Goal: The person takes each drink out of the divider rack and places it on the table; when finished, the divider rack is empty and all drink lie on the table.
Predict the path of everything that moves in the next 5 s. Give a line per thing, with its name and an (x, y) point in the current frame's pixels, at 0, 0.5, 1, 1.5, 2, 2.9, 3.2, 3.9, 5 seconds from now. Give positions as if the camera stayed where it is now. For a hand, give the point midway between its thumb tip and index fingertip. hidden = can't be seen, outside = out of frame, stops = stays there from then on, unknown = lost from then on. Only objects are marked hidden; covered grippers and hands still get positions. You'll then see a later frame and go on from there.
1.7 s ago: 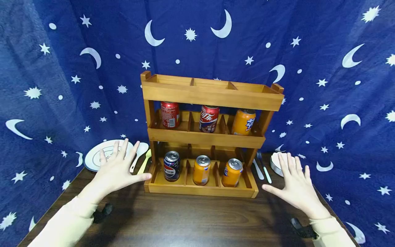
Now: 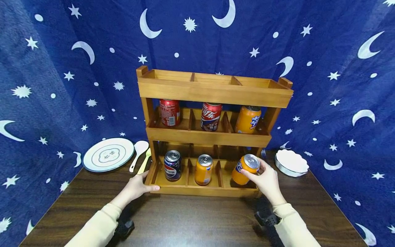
small orange soda can: (246, 169) (278, 175) (276, 184) stops
small orange soda can: (204, 169) (204, 169) (204, 169) (204, 169) (204, 169) (204, 170) (203, 170) (238, 169) (299, 190)
right hand: (247, 165) (280, 172) (277, 181) (278, 181) (278, 167) (205, 163) (201, 166) (241, 165) (307, 186)

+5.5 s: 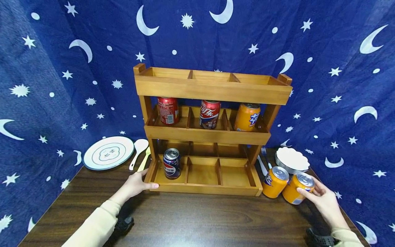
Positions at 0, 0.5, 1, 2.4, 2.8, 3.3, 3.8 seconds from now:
dark blue Pepsi can: (172, 163) (172, 163) (172, 163) (171, 164) (174, 164) (201, 164) (267, 181)
right hand: (307, 184) (307, 183) (311, 179) (167, 160) (168, 162) (200, 161) (273, 179)

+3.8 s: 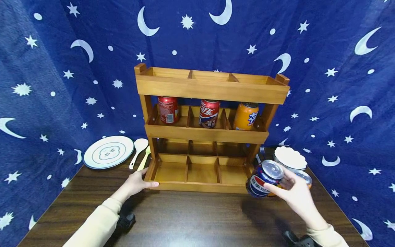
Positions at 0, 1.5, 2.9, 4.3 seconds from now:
dark blue Pepsi can: (265, 179) (321, 192) (317, 191) (317, 191)
large orange Fanta can: (246, 117) (246, 117) (246, 117) (255, 117)
right hand: (271, 177) (331, 191) (270, 117) (258, 112)

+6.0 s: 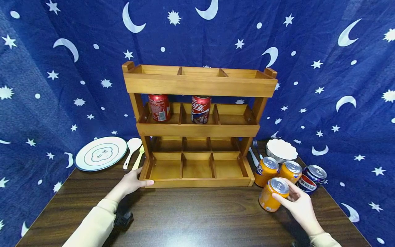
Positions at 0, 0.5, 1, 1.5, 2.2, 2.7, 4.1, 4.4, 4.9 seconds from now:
red and blue Coca-Cola can: (201, 110) (201, 110) (201, 110) (201, 110) (200, 111) (207, 110) (314, 177) (309, 195) (302, 199)
right hand: (280, 190) (281, 189) (272, 153) (220, 110) (196, 100) (207, 108) (323, 172) (318, 191) (310, 195)

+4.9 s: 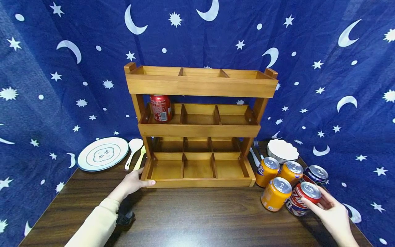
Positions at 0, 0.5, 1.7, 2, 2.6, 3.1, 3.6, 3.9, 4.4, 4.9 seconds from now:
red cola can with barcode: (162, 108) (162, 108) (162, 108) (162, 108) (162, 108) (162, 110) (163, 111) (165, 110) (180, 111) (246, 127)
right hand: (311, 195) (311, 194) (266, 138) (227, 121) (180, 98) (154, 95) (153, 99) (156, 106) (175, 108) (251, 121)

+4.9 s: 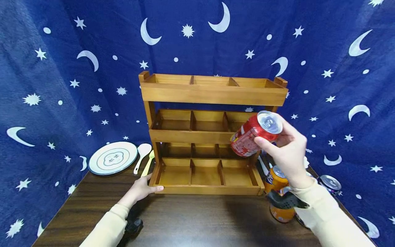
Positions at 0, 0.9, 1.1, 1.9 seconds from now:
red cola can with barcode: (256, 134) (360, 191) (360, 203) (344, 216)
right hand: (262, 128) (371, 187) (371, 198) (352, 212)

